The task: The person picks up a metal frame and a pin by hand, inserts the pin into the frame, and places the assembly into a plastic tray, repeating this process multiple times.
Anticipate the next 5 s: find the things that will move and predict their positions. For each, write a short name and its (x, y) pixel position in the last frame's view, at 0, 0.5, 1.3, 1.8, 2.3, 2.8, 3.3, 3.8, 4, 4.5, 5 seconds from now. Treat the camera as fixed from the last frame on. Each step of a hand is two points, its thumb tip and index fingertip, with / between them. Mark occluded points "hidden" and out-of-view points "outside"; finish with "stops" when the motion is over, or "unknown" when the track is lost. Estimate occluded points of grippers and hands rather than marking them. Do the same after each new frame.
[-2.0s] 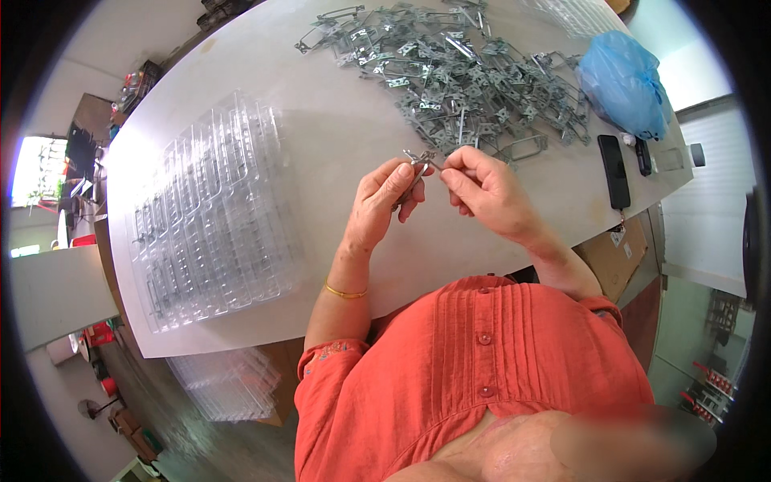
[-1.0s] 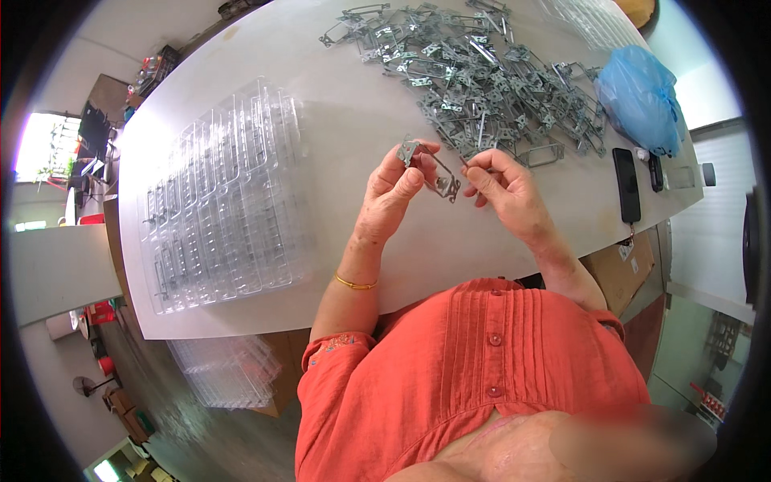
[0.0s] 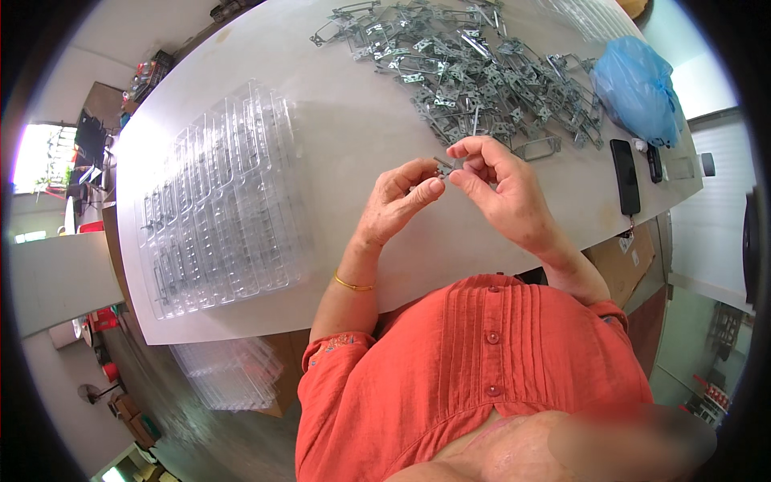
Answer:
metal frame with end plates: (438, 174) (448, 190) (431, 170) (450, 192) (423, 185) (432, 175) (456, 171) (457, 157) (442, 171) (427, 180) (414, 163)
thin metal pin: (442, 163) (469, 141) (453, 161) (455, 164) (452, 166) (457, 172) (453, 165) hidden hidden hidden (451, 168)
left hand: (440, 179)/(442, 175) (462, 200)/(456, 189) (427, 175)/(443, 172) (454, 201)/(457, 191) (423, 167)/(445, 175) (445, 184)/(439, 166) (453, 188)/(446, 162) (442, 183)/(425, 137) (442, 187)/(432, 144) (438, 192)/(450, 175) (419, 158)/(428, 171)
right hand: (459, 171)/(458, 159) (476, 144)/(472, 142) (463, 166)/(457, 165) (462, 166)/(460, 176) (466, 173)/(463, 177) (465, 174)/(461, 183) (463, 171)/(460, 177) (500, 141)/(490, 145) (488, 154)/(477, 159) (457, 173)/(439, 178) (462, 175)/(456, 185)

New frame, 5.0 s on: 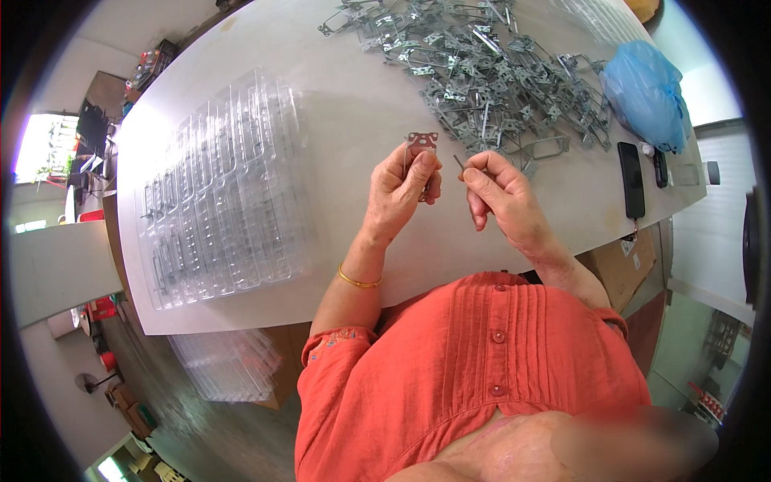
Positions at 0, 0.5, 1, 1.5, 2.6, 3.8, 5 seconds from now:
metal frame with end plates: (422, 157) (433, 158) (443, 172) (454, 188) (450, 170) (449, 166) (427, 167)
thin metal pin: (459, 163) (462, 155) (463, 164) (471, 154) (463, 160) (466, 169) (453, 200)
left hand: (427, 151)/(436, 165) (441, 159)/(442, 168) (449, 169)/(440, 173) (470, 195)/(451, 188) (459, 178)/(441, 186) (458, 175)/(444, 177) (426, 186)/(425, 187)
right hand: (470, 170)/(463, 180) (472, 164)/(469, 170) (473, 158)/(465, 156) (480, 154)/(475, 162) (471, 164)/(464, 159) (473, 175)/(472, 185) (459, 207)/(458, 204)

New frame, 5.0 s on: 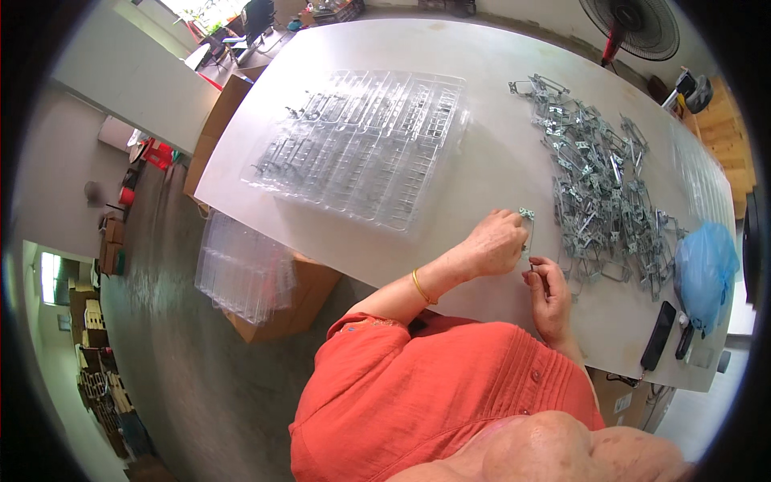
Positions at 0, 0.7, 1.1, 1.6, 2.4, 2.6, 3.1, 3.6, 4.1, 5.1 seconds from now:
metal frame with end plates: (526, 233) (451, 200) (293, 160) (285, 165) hidden hidden hidden hidden hidden hidden
thin metal pin: (531, 266) (522, 268) (510, 260) (512, 263) (501, 274) (497, 276) (496, 275) (497, 273) (587, 241) (567, 242)
metal frame with end plates: hidden hidden hidden hidden hidden hidden (577, 179) (571, 187) (565, 241) (539, 249)
left hand: (518, 246)/(516, 246) (443, 202)/(456, 196) (300, 156)/(306, 153) (294, 167)/(297, 165) (558, 200)/(556, 195) (569, 179)/(567, 174) (579, 189)/(575, 179) (568, 193)/(568, 186) (533, 238)/(557, 234) (541, 236)/(543, 248)
right hand: (533, 273)/(533, 272) (524, 274)/(524, 276) (511, 268)/(514, 270) (512, 269)/(516, 271) (505, 283)/(507, 280) (501, 287)/(502, 284) (501, 286)/(501, 283) (501, 285)/(502, 282) (590, 254)/(591, 252) (569, 254)/(571, 254)

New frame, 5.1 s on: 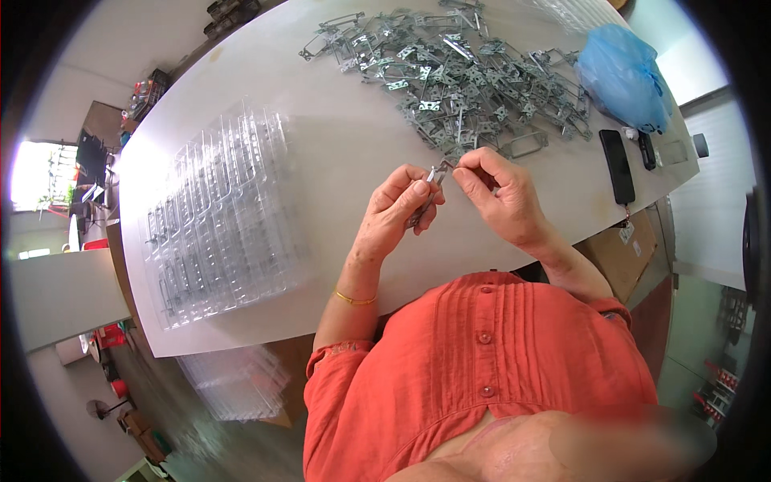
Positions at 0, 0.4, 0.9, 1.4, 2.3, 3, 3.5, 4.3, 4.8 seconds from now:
thin metal pin: (449, 165) (447, 169) (456, 162) (446, 166) (443, 173) (451, 172) (457, 171) (448, 185) (449, 181)
metal frame with end plates: (426, 193) (426, 186) (442, 202) (415, 189) (419, 186) (441, 207) (420, 196) (431, 201) (417, 180)
left hand: (418, 180)/(431, 187) (424, 188)/(428, 192) (447, 209)/(438, 205) (401, 176)/(411, 187) (411, 187)/(409, 194) (440, 212)/(434, 211) (409, 184)/(415, 187) (434, 210)/(437, 183) (417, 197)/(410, 155)
right hand: (460, 174)/(463, 172) (461, 178)/(461, 168) (462, 164)/(462, 166) (455, 173)/(454, 177) (453, 175)/(446, 174) (455, 171)/(457, 184) (466, 179)/(466, 183) (458, 188)/(458, 196) (456, 186)/(449, 192)

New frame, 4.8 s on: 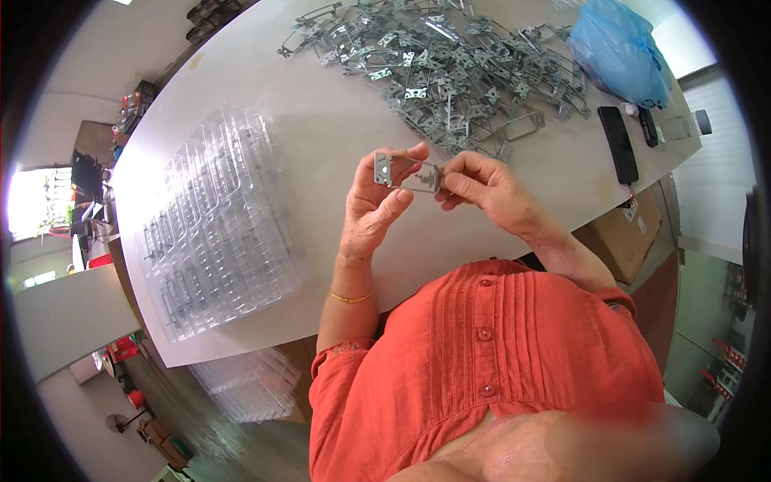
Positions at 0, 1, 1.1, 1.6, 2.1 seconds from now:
metal frame with end plates: (407, 174) (424, 175) (424, 173) (421, 171) (425, 184)
left hand: (407, 192)/(398, 148) (407, 175)/(425, 180) (406, 175)/(423, 177) (413, 180)/(422, 180) (431, 188)/(424, 171)
right hand: (448, 177)/(442, 184) (459, 169)/(463, 171) (459, 171)/(463, 171) (456, 174)/(457, 168) (443, 190)/(442, 179)

